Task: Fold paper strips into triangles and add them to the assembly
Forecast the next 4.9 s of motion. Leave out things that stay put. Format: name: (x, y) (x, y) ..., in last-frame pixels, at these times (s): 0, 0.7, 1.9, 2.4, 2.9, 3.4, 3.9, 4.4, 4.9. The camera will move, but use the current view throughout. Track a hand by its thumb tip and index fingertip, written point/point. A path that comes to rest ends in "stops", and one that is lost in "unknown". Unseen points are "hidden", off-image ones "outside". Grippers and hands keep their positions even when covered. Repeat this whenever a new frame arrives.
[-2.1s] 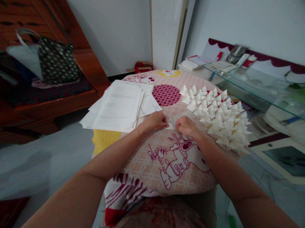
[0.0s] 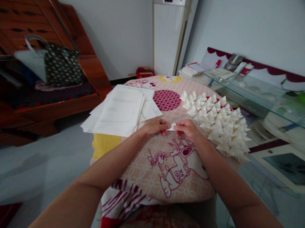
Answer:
left hand: (173, 127)/(168, 131) (172, 128)/(167, 130) (174, 129)/(167, 131) (172, 122)/(170, 124) (166, 129)/(167, 124) (170, 129)/(169, 129) (167, 126)/(165, 128) (165, 126)/(166, 127) (163, 127)/(166, 127)
right hand: (173, 128)/(176, 131) (172, 126)/(175, 129) (174, 128)/(174, 132) (174, 127)/(175, 130) (176, 128)/(172, 125) (172, 129)/(170, 130) stops

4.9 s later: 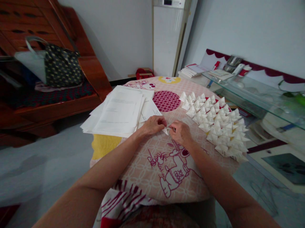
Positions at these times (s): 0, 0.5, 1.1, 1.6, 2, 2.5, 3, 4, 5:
left hand: (163, 127)/(165, 128) (163, 127)/(166, 125) (163, 125)/(166, 124) (161, 126)/(167, 124) (164, 126)/(168, 122) (165, 127)/(171, 125) (165, 126)/(168, 127) stops
right hand: (171, 129)/(169, 131) (169, 127)/(167, 129) (170, 126)/(167, 129) (170, 127)/(169, 130) (171, 127)/(169, 126) (171, 127)/(169, 124) (172, 128)/(170, 122) (175, 125)/(174, 124) (177, 126)/(174, 123)

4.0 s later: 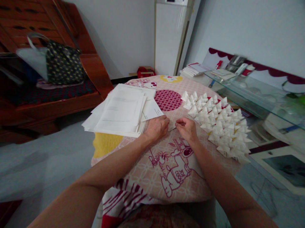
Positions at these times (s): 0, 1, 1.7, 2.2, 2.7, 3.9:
small folded white paper triangle: (172, 127) (173, 128) (174, 124) (235, 103) (227, 103) (225, 103)
left hand: (166, 125)/(167, 126) (166, 126)/(169, 126) (171, 119)/(170, 113) (167, 123)/(169, 120) (166, 124)/(168, 121) (165, 125)/(168, 122)
right hand: (176, 124)/(175, 123) (179, 126)/(175, 122) (180, 127)/(180, 130) (239, 105)/(236, 106) (235, 103)/(232, 106) (231, 105)/(230, 107)

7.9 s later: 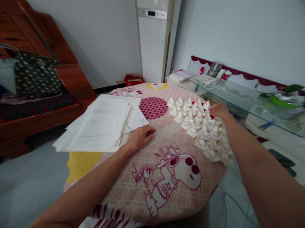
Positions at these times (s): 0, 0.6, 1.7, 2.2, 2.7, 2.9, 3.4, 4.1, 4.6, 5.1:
small white paper sheet: (137, 120) (137, 120) (137, 120) (137, 120) (137, 120) (137, 120) (137, 120) (138, 120) (151, 128) (157, 134)
left hand: (152, 136)/(155, 132) (152, 136)/(155, 133) (152, 136)/(155, 134) (152, 136)/(155, 134) (152, 135)/(155, 134) (151, 135)/(155, 134) (153, 135)/(156, 134) (139, 128)/(141, 124) (153, 137)/(155, 137) (152, 135)/(147, 139)
right hand: (211, 113)/(209, 113) (216, 113)/(213, 114) (209, 109)/(207, 110) (217, 108)/(214, 108) (215, 109)/(212, 108) (224, 105)/(221, 102) (170, 137)/(165, 138) (167, 134)/(164, 134) (166, 139)/(163, 129) (168, 134)/(168, 136)

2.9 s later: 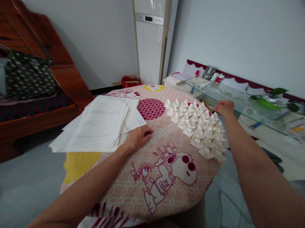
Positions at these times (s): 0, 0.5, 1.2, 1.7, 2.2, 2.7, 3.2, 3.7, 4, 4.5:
small white paper sheet: (135, 120) (135, 120) (137, 120) (149, 128) (155, 133) (156, 141) (154, 138) stops
left hand: (149, 135)/(153, 134) (151, 135)/(154, 134) (137, 128)/(139, 124) (151, 137)/(153, 137) (150, 135)/(145, 139) (151, 141)/(148, 142) (144, 136)/(143, 140) (143, 135)/(141, 139) stops
right hand: (217, 106)/(215, 103) (167, 137)/(163, 137) (164, 134)/(162, 134) (163, 138)/(160, 129) (165, 134)/(165, 135) (166, 139)/(169, 142) (166, 135)/(166, 139) (164, 132)/(166, 136) stops

